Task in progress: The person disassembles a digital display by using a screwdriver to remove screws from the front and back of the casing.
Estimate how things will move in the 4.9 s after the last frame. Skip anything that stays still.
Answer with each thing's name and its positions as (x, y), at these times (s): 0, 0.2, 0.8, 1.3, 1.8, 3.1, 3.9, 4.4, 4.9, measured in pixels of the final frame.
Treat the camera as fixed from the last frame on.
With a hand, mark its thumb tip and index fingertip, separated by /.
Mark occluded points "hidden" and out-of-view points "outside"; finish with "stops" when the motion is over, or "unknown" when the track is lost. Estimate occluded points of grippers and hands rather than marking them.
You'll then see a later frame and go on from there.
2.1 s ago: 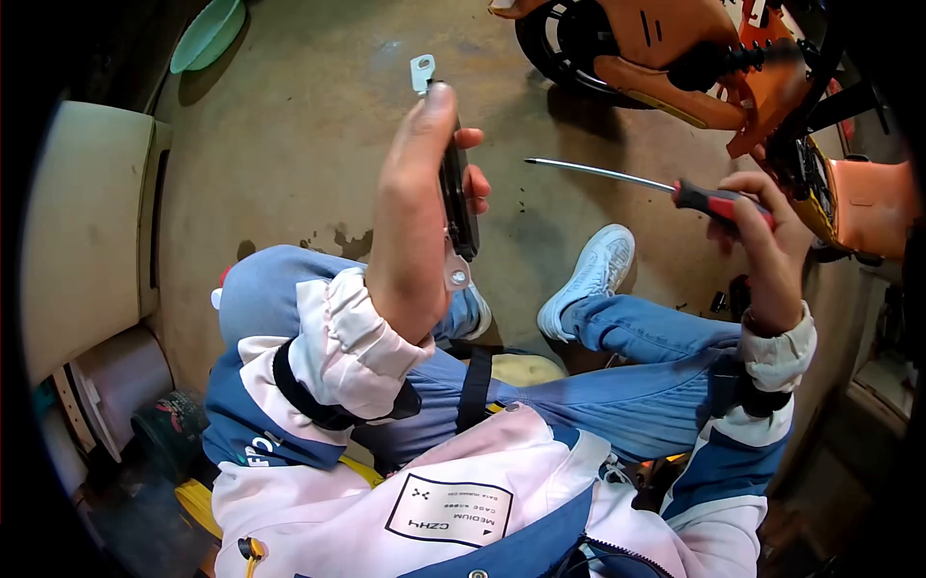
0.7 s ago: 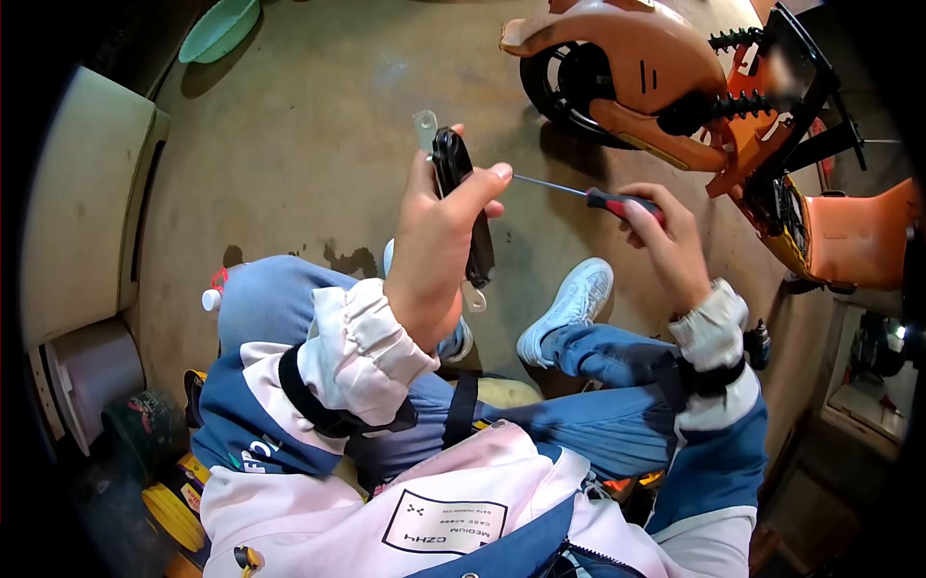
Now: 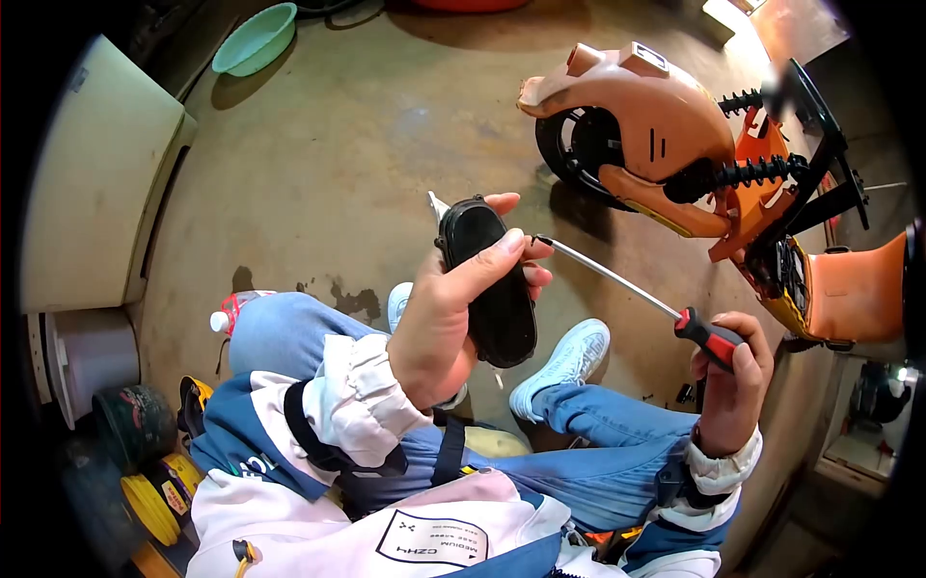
black oval digital display: (489, 282) (487, 281) (482, 282) (475, 278) (474, 271) (476, 277) (475, 277) stops
left hand: (514, 229)/(508, 201) (517, 234)/(507, 201) (510, 238)/(499, 204) (510, 241)/(497, 199) (519, 246)/(499, 196) (517, 243)/(497, 198) (511, 241)/(491, 197) (508, 237)/(486, 195) (510, 240)/(484, 190)
right hand: (747, 343)/(716, 317) (747, 347)/(716, 320) (745, 350)/(714, 320) (747, 352)/(719, 321) (749, 357)/(723, 326) (747, 357)/(727, 323) (742, 356)/(721, 324) (732, 357)/(717, 321) (721, 356)/(715, 318)

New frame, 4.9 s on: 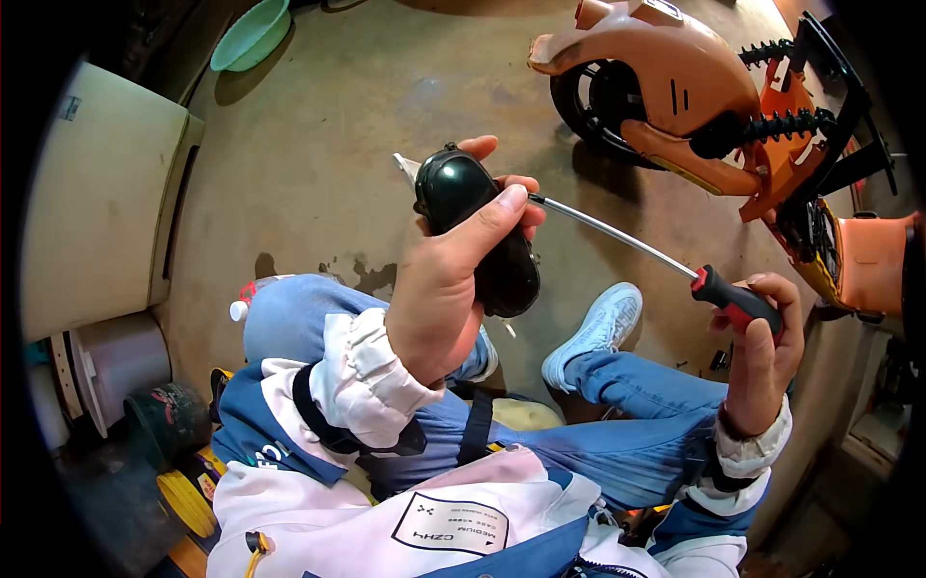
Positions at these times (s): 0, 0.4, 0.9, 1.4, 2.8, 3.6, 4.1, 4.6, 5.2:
black oval digital display: (479, 230) (456, 215) (474, 226) (477, 226) (475, 232) (479, 234) (481, 235) hidden hidden
red and black screwdriver: (667, 260) (687, 320) (679, 322) (671, 322) (652, 303) (656, 298) stops
left hand: (519, 190)/(490, 142) (478, 184)/(466, 128) (494, 192)/(484, 136) (511, 200)/(487, 136) (516, 239)/(470, 124) unknown
right hand: (762, 319)/(753, 277) (800, 342)/(785, 305) (765, 349)/(763, 314) (746, 348)/(751, 312) (724, 328)/(735, 285) (740, 316)/(737, 273) (733, 318)/(732, 274) (724, 314)/(727, 274) (729, 316)/(734, 254)

